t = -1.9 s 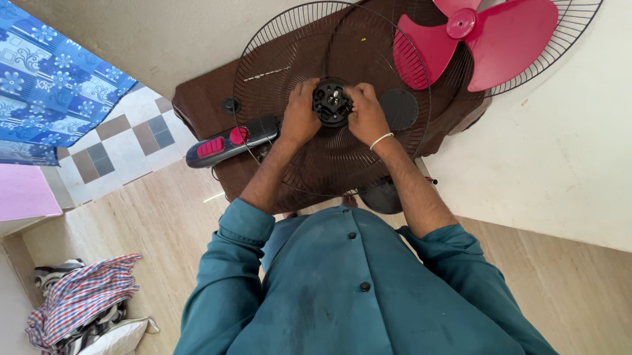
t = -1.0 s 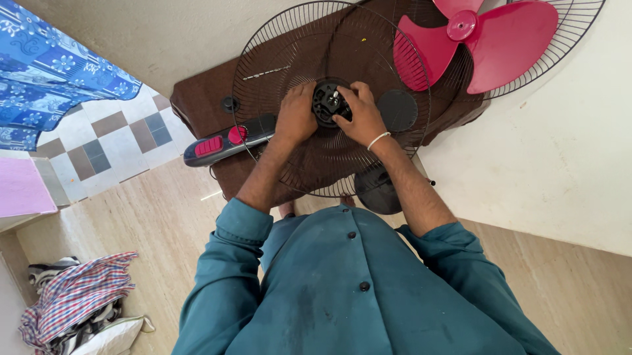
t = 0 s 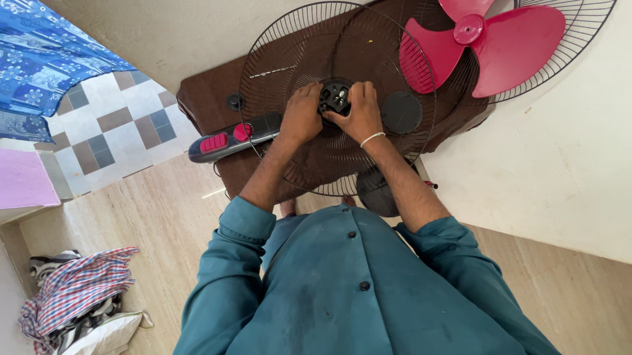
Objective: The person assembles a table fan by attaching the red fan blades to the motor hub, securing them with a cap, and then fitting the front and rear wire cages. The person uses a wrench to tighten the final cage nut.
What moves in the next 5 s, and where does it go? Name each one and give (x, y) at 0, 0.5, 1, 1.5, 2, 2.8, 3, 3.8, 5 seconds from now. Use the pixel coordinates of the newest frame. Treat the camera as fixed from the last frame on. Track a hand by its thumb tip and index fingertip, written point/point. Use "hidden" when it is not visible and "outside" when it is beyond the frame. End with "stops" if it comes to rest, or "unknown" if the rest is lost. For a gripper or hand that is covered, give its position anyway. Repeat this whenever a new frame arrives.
right hand: (328, 116)/(351, 98) (327, 112)/(351, 95) (338, 119)/(344, 90) (331, 117)/(347, 91) (326, 113)/(347, 107) (322, 110)/(347, 97) (330, 118)/(340, 90) (336, 117)/(344, 97) (325, 114)/(345, 80)

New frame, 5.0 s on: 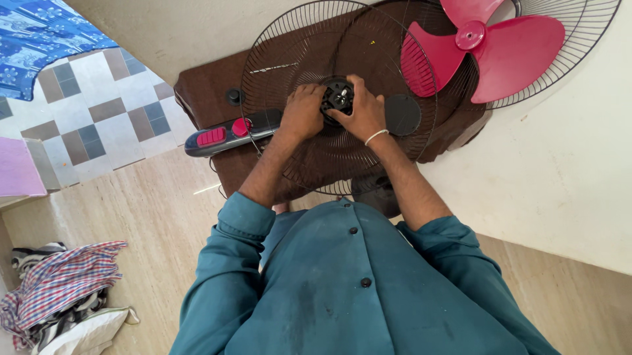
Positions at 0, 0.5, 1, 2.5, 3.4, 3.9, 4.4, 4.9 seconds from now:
small black blade cap: (233, 97) (233, 97) (233, 97) (233, 97) (233, 97) (233, 97) (233, 97) (218, 88)
left hand: (315, 110)/(324, 87) (314, 110)/(322, 87) (316, 110)/(322, 88) (314, 113)/(321, 90) (312, 113)/(321, 92) (269, 94)/(272, 76) (231, 99)/(223, 89) (247, 104)/(243, 92)
right hand: (329, 112)/(350, 79) (328, 109)/(349, 105) (326, 110)/(346, 90) (330, 110)/(351, 103) (332, 117)/(346, 95) (331, 112)/(350, 98) (332, 111)/(354, 109) (332, 107)/(357, 116)

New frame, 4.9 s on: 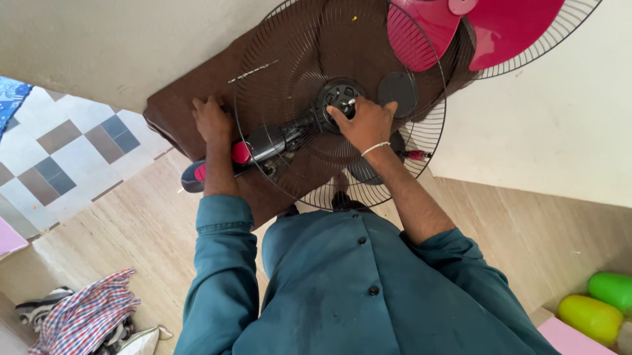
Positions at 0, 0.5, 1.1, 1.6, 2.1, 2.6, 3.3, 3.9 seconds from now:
black ring lock nut: (342, 102) (353, 117) stops
small black blade cap: (198, 115) (177, 108) (304, 141) (343, 138) (354, 144) (352, 146) (340, 147) (327, 163)
red three-blade fan propeller: (462, 7) (462, 7) (462, 7) (462, 7) (473, 7) (477, 6) (475, 3) outside
left hand: (226, 114)/(219, 102) (179, 105)/(168, 98) (278, 142)/(271, 123) (332, 135)/(329, 122) (338, 143)/(339, 132) (333, 142)/(339, 133) (322, 139)/(328, 130) (292, 142)/(316, 136)
right hand: (330, 112)/(356, 115) (357, 130)/(370, 115) (517, 70)/(542, 59) (477, 62)/(487, 50) (453, 50)/(467, 41) (455, 50)/(457, 49) (460, 47)/(462, 42) (517, 22)/(518, 18)

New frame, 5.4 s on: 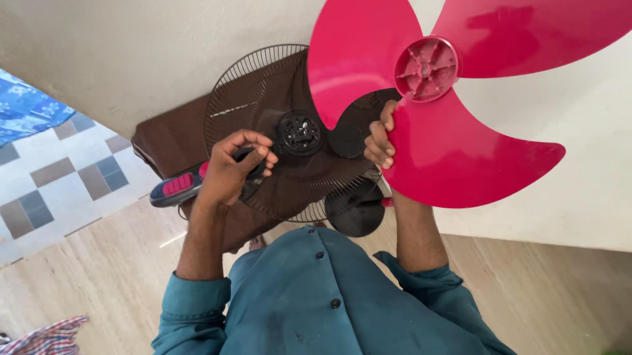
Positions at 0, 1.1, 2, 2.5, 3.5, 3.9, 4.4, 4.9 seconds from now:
small black blade cap: (250, 161) (248, 135) (293, 143) (306, 144) hidden hidden hidden hidden
red three-blade fan propeller: (427, 69) (377, 86) (365, 96) (348, 105) (363, 117) (370, 105) (377, 110) (371, 115)
left hand: (265, 146)/(268, 142) (262, 117)/(264, 109) (322, 138)/(307, 101) (342, 144)/(312, 84) (327, 139)/(314, 89) (316, 141)/(303, 117) (311, 123)/(306, 121) (304, 123)/(307, 124)
right hand: (413, 111)/(394, 127) (400, 124)/(367, 135) (393, 134)/(358, 142) (361, 129)/(348, 137) (374, 138)/(383, 105) (383, 127)/(383, 101) (387, 133)/(386, 103) (384, 136)/(392, 111)

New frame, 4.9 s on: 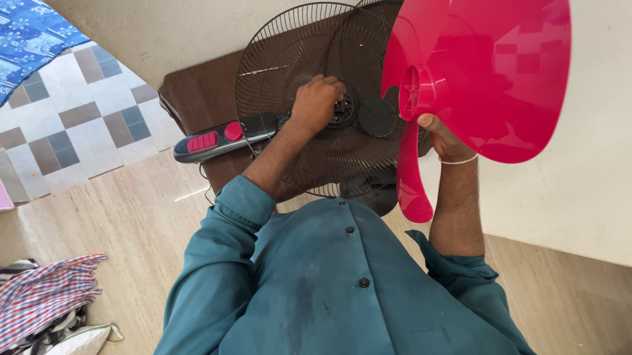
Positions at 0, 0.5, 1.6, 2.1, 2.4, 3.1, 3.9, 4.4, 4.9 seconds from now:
red three-blade fan propeller: (417, 93) (416, 93) (422, 91) (416, 90) (414, 89) (399, 89) (351, 76) (346, 76) (339, 76)
left hand: (334, 95)/(337, 96) (339, 97)/(337, 96) (316, 102)/(318, 92) (312, 108)/(314, 96) (308, 110)/(311, 98) (306, 110)/(307, 99) (301, 118)/(303, 107) (286, 117)/(289, 108) (299, 116)/(298, 112)
right hand: (426, 117)/(438, 91) (426, 119)/(420, 97) (442, 117)/(408, 97) (440, 117)/(407, 90) (432, 119)/(412, 86) (409, 111)/(409, 82) (339, 96)/(349, 54) (334, 96)/(342, 57) (326, 97)/(334, 57)

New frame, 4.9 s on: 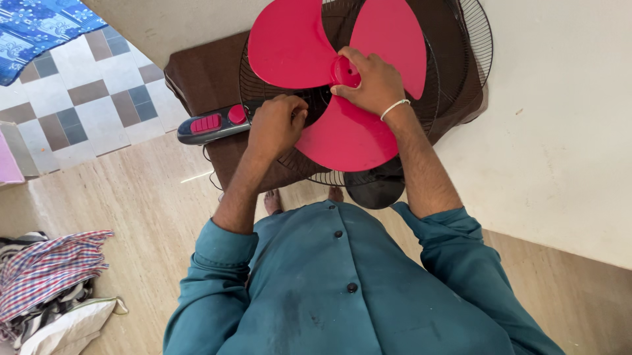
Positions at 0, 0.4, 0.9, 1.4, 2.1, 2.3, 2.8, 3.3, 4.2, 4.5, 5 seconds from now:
red three-blade fan propeller: (347, 72) (344, 73) (346, 73) (455, 46) (486, 71) (483, 77) (448, 79) (431, 86) (361, 68) (349, 67) (348, 67)
left hand: (304, 113)/(303, 108) (303, 113)/(303, 107) (304, 113)/(304, 108) (291, 103)/(291, 98) (342, 91)/(337, 79) (348, 90)/(342, 80) (344, 88)/(343, 82) (347, 84)/(340, 81) (308, 97)/(306, 90) (288, 95)/(290, 95) (291, 97)/(287, 90)
right hand: (333, 93)/(342, 52) (331, 97)/(342, 55) (331, 95)/(343, 53) (462, 64)/(452, 48) (488, 105)/(484, 67) (481, 110)/(483, 74) (441, 110)/(474, 63) (416, 113)/(440, 55) (347, 93)/(357, 45) (338, 90)/(344, 47) (337, 90)/(342, 48)

